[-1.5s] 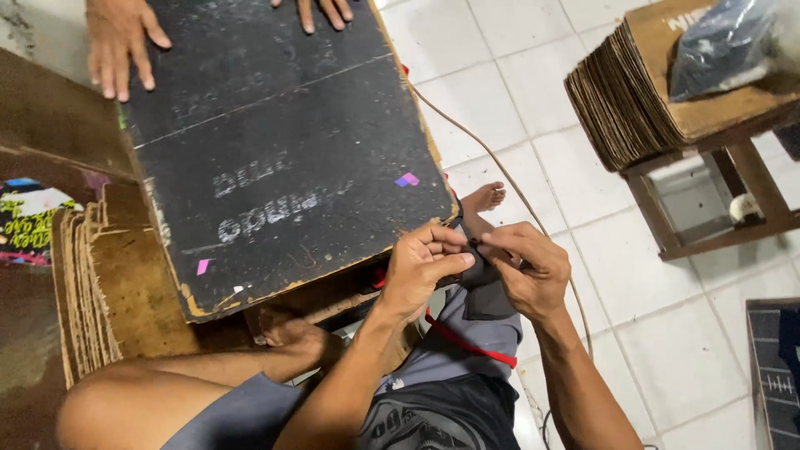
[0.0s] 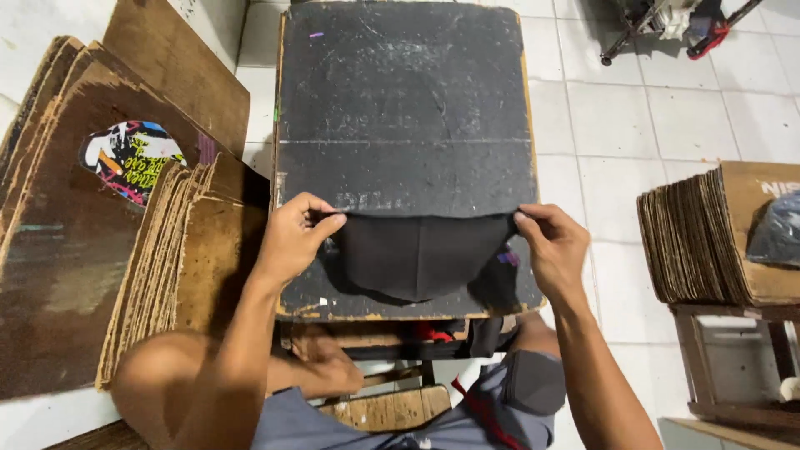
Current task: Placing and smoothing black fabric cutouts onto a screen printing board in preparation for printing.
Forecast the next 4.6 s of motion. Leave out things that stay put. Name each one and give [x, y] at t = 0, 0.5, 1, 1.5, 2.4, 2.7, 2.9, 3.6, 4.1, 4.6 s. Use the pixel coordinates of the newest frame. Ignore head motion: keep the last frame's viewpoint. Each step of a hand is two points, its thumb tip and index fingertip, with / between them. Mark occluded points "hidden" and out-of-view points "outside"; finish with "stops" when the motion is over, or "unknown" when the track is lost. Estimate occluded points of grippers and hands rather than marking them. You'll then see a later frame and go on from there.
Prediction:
black fabric cutout: [419, 255] [412, 131] [404, 59] [395, 50] [404, 70] stops
black fabric cutout: hidden hidden hidden hidden hidden [536, 381] [534, 384] [535, 387] [535, 387] [579, 411]
left hand: [339, 218]/[333, 211] [338, 99]/[335, 93] [334, 23]/[331, 18] [358, 11]/outside [437, 119]/[409, 84] [415, 154]/[389, 127] [407, 201]/[384, 166] [429, 265]/[416, 232] [445, 286]/[436, 261] [560, 394]/[578, 356]
right hand: [518, 215]/[522, 206] [489, 96]/[494, 94] [474, 19]/[476, 17] [422, 48]/[427, 26] [554, 188]/[544, 170] [580, 377]/[583, 371] [565, 386]/[566, 378] [566, 383]/[568, 378] [571, 381]/[576, 383] [571, 392]/[568, 382]

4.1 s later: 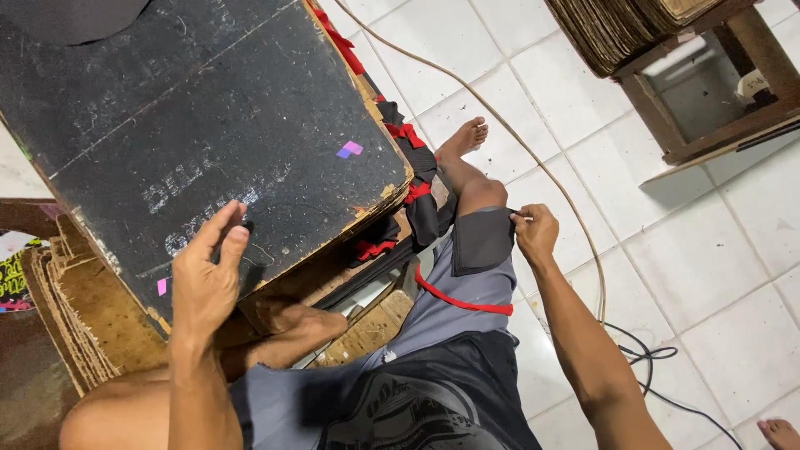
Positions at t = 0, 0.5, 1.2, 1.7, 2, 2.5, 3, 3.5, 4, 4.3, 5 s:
black fabric cutout: [482, 240] [456, 262] [414, 262] [356, 259] [285, 298] [241, 334] [258, 280] [255, 228] [245, 215] [241, 211] [213, 211]
left hand: [242, 231]/[237, 206] [425, 259]/[426, 212] [405, 267]/[412, 256] [344, 262]/[350, 258] [295, 292]/[297, 280] [192, 365]/[196, 340] [168, 295]/[163, 284] [167, 235]/[163, 229] [149, 217]/[143, 210] [142, 217]/[136, 210] [138, 202]/[109, 192]
right hand: [514, 214]/[520, 213] [465, 241]/[454, 235] [433, 253]/[428, 245] [398, 247]/[392, 248] [302, 290]/[273, 287] [343, 294]/[340, 290] [318, 190]/[313, 178] [298, 153]/[291, 143] [288, 134]/[281, 123] [285, 123]/[278, 113] [254, 218]/[224, 174]

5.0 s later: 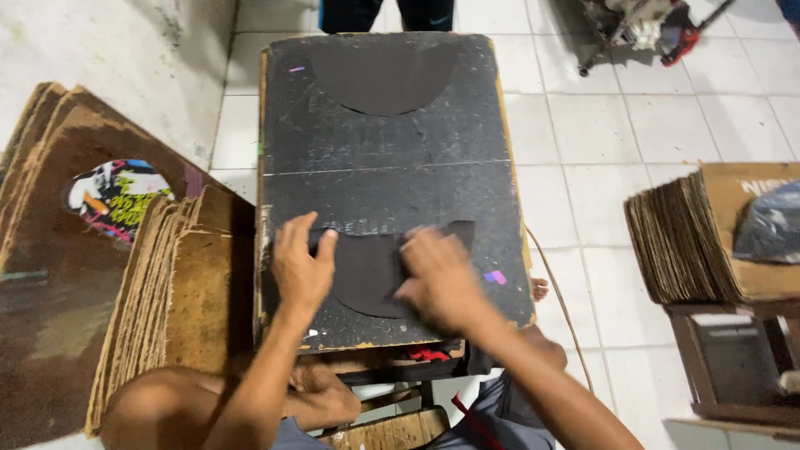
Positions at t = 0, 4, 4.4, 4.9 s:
black fabric cutout: [381, 271] hidden [420, 256] [420, 256]
stack of black fabric cutouts: hidden [580, 390] outside [516, 427]
left hand: [334, 235]/[322, 218] [612, 385]/[619, 380] outside/[572, 430] [479, 418]/[468, 401]
right hand: [402, 291]/[407, 249] [561, 374]/[579, 366] [602, 411]/[610, 398] [537, 403]/[540, 395]

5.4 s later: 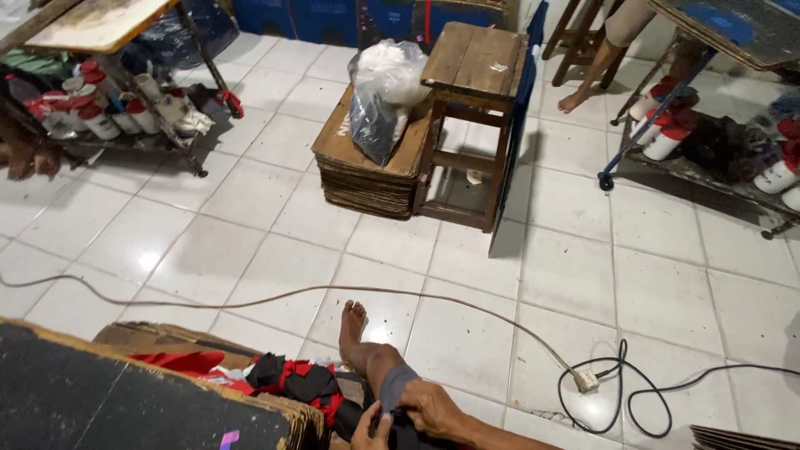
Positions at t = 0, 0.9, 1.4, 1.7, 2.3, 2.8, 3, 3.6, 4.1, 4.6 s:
black fabric cutout: hidden hidden hidden hidden [400, 437] [389, 414] [398, 434] outside outside outside
stack of black fabric cutouts: [406, 431] [404, 428] [417, 422] [411, 447] outside outside outside hidden hidden hidden
right hand: [413, 407]/[398, 406] [402, 413]/[400, 411] [335, 403]/[333, 402] unknown

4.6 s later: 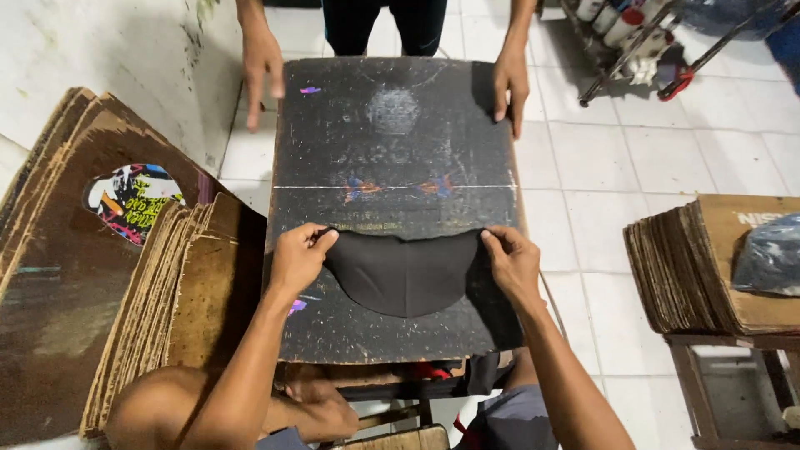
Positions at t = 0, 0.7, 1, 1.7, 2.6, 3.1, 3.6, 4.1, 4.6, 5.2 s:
black fabric cutout: [405, 273] [397, 145] [398, 114] [396, 99] [398, 111] stops
left hand: [332, 235]/[331, 233] [331, 110]/[327, 106] [331, 80]/[328, 78] [340, 67]/[334, 60] [435, 172]/[412, 141] [306, 364]/[260, 295] [308, 354]/[274, 290] [402, 396]/[400, 358] [546, 439]/[551, 405] [559, 438]/[559, 422]
right hand: [487, 233]/[488, 229] [469, 106]/[472, 107] [466, 76]/[469, 79] [452, 76]/[456, 66] [499, 176]/[520, 158] [528, 319]/[540, 301] [532, 336]/[543, 305] [561, 444]/[561, 440] [574, 440]/[572, 436] [556, 437]/[562, 426]

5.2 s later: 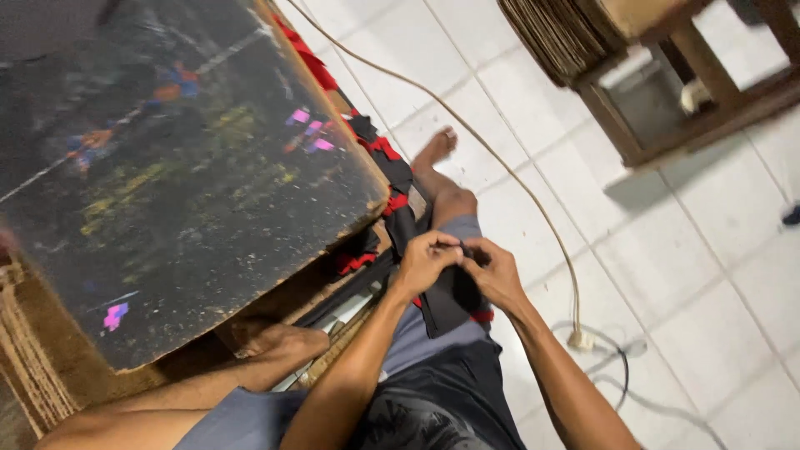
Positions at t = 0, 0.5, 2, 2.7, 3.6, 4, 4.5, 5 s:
black fabric cutout: [450, 290] [244, 377] [42, 256] [25, 260] [144, 227] [306, 195] [306, 195] hidden
left hand: [461, 254]/[458, 241] [319, 325]/[332, 308] [101, 240]/[97, 239] [174, 240]/[110, 218] [265, 208]/[199, 182] [398, 249]/[371, 210] [456, 252]/[450, 229] [465, 249]/[469, 247]
right hand: [457, 256]/[459, 243] [405, 276]/[419, 273] [263, 127]/[266, 124] [263, 191]/[239, 139] [483, 249]/[489, 237] [477, 250]/[479, 249] [481, 248]/[483, 249] [477, 253]/[475, 248]

